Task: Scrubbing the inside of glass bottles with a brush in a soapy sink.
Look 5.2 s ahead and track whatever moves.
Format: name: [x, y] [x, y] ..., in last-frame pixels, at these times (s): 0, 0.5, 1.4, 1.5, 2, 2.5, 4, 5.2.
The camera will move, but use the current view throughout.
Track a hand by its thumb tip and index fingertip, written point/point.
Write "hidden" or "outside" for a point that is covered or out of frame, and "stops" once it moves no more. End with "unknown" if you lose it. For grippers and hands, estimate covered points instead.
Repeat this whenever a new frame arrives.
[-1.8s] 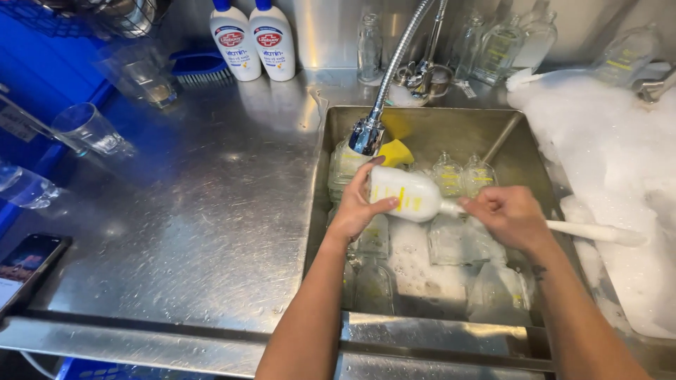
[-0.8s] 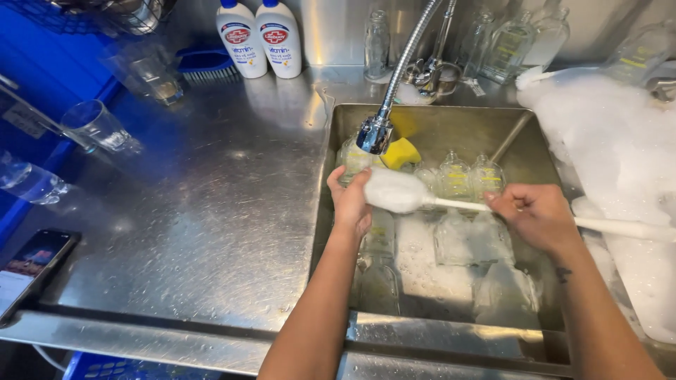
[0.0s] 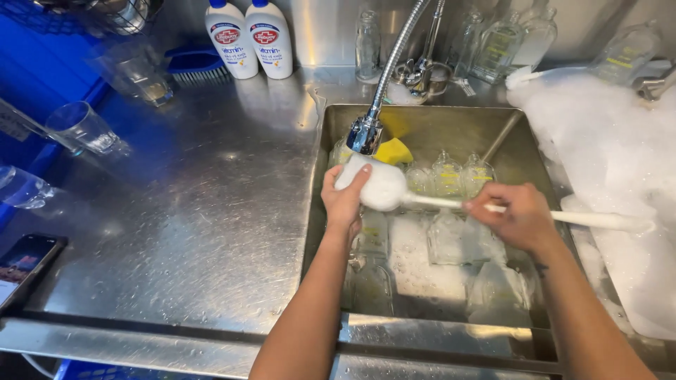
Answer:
glass bottle with yellow print: [376, 184] [388, 187] [389, 182] [399, 186] [402, 184] [407, 189] [404, 180] [397, 174]
long white bottle brush: [512, 211] [502, 214] [541, 211] [515, 216] [532, 214] [551, 207] [506, 220] [526, 218]
left hand: [369, 163]/[347, 166] [383, 172]/[361, 165] [377, 171]/[356, 167] [390, 174]/[367, 169] [391, 178]/[367, 168] [394, 185]/[380, 168] [404, 185]/[376, 167] [393, 179]/[366, 162]
right hand: [465, 210]/[470, 209] [448, 212]/[463, 218] [490, 186]/[503, 214] [464, 201]/[466, 205] [471, 196]/[481, 208] [502, 181]/[516, 207] [447, 208]/[467, 219] [481, 204]/[487, 211]

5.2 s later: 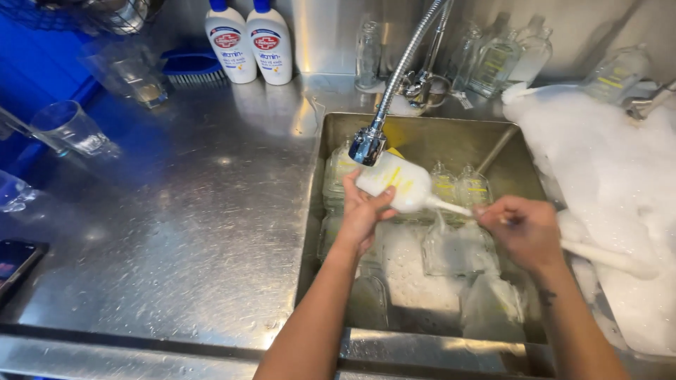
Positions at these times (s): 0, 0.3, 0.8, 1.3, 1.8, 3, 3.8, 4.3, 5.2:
glass bottle with yellow print: [396, 183] [391, 184] [399, 184] [391, 184] [390, 180] [392, 182] [380, 180] [382, 190] [394, 192]
long white bottle brush: [523, 230] [511, 228] [508, 226] [489, 233] [505, 226] [483, 200] [508, 223] [508, 238] [512, 240]
left hand: [392, 188]/[365, 170] [389, 190]/[362, 173] [393, 193]/[364, 173] [391, 189]/[356, 175] [392, 190]/[360, 177] [390, 185]/[359, 176] [381, 181]/[347, 172] [378, 190]/[355, 169] [391, 195]/[364, 174]
right hand: [479, 215]/[484, 222] [474, 214]/[479, 220] [482, 214]/[484, 217] [461, 224]/[461, 210] [471, 212]/[471, 209] [479, 198]/[486, 210] [471, 213]/[483, 217] [472, 234]/[479, 243] [468, 233]/[464, 232]

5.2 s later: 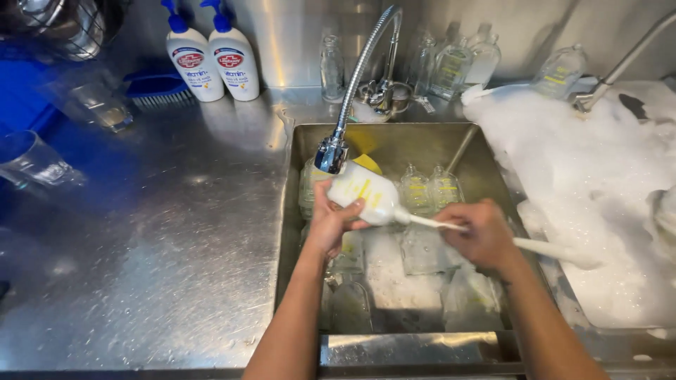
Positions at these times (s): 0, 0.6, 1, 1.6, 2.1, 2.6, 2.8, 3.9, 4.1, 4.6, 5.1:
glass bottle with yellow print: [365, 195] [364, 195] [351, 185] [364, 193] [367, 201] [357, 203] [356, 199] [342, 197] [342, 215] [337, 223] [346, 203]
long white bottle brush: [475, 231] [461, 233] [466, 224] [458, 226] [456, 233] [457, 238] [455, 219] [442, 253] [451, 265] [464, 309] [519, 328]
left hand: [362, 199]/[336, 180] [362, 199]/[335, 184] [346, 188]/[320, 183] [365, 191]/[333, 185] [362, 200]/[339, 189] [351, 201]/[332, 192] [349, 197]/[327, 192] [336, 186]/[305, 192] [353, 198]/[324, 219] [346, 215]/[335, 235] [360, 199]/[340, 209]
right hand: [436, 229]/[432, 228] [424, 229]/[417, 217] [441, 222]/[438, 200] [420, 214]/[422, 215] [425, 224]/[422, 226] [421, 241]/[417, 235] [418, 218]/[411, 214] [396, 228]/[388, 234] [385, 246]/[393, 257] [418, 288]/[422, 313] [472, 305]/[474, 325]

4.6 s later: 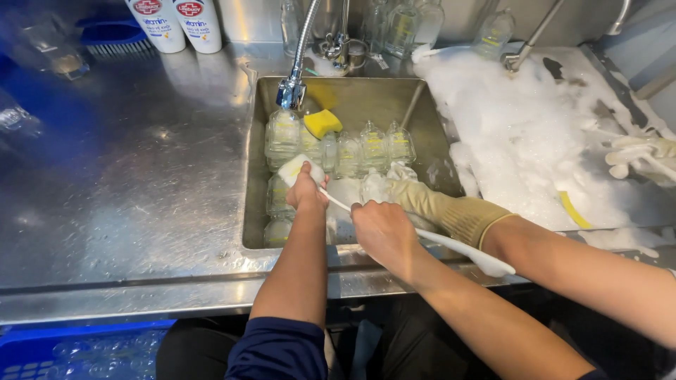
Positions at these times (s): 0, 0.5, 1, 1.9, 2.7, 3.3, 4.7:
glass bottle with yellow print: [301, 173] [308, 154] [306, 140] [324, 140] [326, 140] [330, 140] [288, 206]
long white bottle brush: [401, 226] [444, 237] [411, 193] [431, 188] stops
left hand: [308, 164]/[299, 185] [321, 149]/[304, 160] [322, 147]/[303, 131] [340, 154]/[320, 133] [341, 155]/[324, 132] [345, 156]/[327, 131] [294, 198]/[300, 198]
right hand: [366, 213]/[369, 232] [410, 225]/[411, 241] [375, 198]/[374, 200] [397, 177]/[393, 177] [395, 180]/[391, 177] [392, 183]/[390, 179] [392, 184]/[387, 182]

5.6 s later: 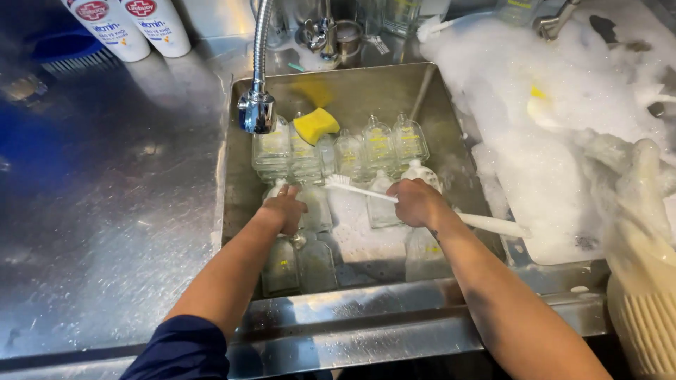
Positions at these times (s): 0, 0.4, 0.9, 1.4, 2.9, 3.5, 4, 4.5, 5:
glass bottle with yellow print: [283, 207] [280, 204] [287, 202] [295, 193] [342, 171] [352, 165] [375, 183] [370, 182] [368, 184]
long white bottle brush: [428, 207] [421, 229] [411, 261] stops
yellow and green sponge: [316, 126] [316, 126] [316, 126] [328, 105] [325, 125] [335, 126] [370, 147] [379, 146] [368, 146]
left hand: [291, 229]/[303, 212] [304, 220]/[297, 198] [308, 222]/[284, 192] [300, 210]/[287, 201] [306, 157]/[358, 151] [367, 202]/[345, 143] [366, 220]/[369, 163] [370, 225]/[368, 166] [372, 218]/[365, 169]
right hand: [400, 206]/[390, 198] [396, 235]/[381, 226] [382, 246]/[374, 226] [334, 121]/[333, 100] [327, 143]/[312, 129] [361, 110]/[341, 112] [376, 141]/[371, 141] [378, 143]/[380, 147] [372, 137]/[373, 139]

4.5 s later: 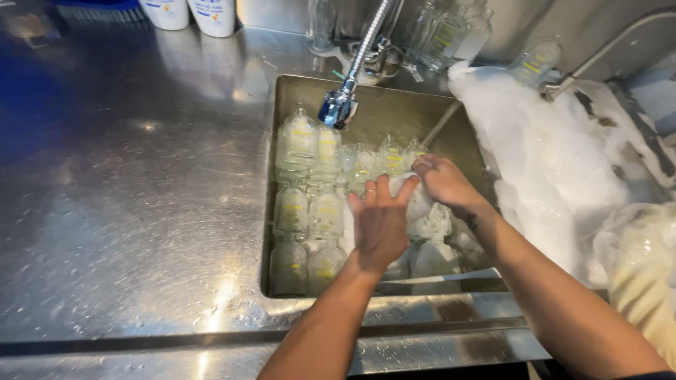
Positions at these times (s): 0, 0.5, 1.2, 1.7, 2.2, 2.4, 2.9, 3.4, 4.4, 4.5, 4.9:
glass bottle with yellow print: [410, 197] [410, 199] [398, 180] [383, 177] [370, 175] [369, 181] [392, 176] [388, 173] [383, 173] [401, 184] [401, 182]
yellow and green sponge: [425, 165] [416, 163] [411, 142] [414, 192] [413, 179] [413, 176] [419, 214] [398, 202] [389, 194] [417, 152] [424, 153]
left hand: [402, 238]/[411, 181] [410, 231]/[407, 184] [388, 159]/[375, 174] [381, 166]/[368, 162] [385, 168]/[355, 165] [384, 175]/[352, 169] [399, 171]/[370, 152] [364, 158]/[403, 158] [364, 165]/[392, 167] [404, 171]/[411, 165] [415, 190]/[397, 163]
right hand: [414, 163]/[411, 166] [413, 156]/[408, 158] [406, 166]/[405, 138] [400, 215]/[401, 198] [408, 185]/[424, 158] [426, 174]/[433, 154] [439, 189]/[402, 181] [384, 214]/[380, 173] [380, 210]/[377, 171] [412, 161]/[411, 130] [416, 158]/[411, 149]

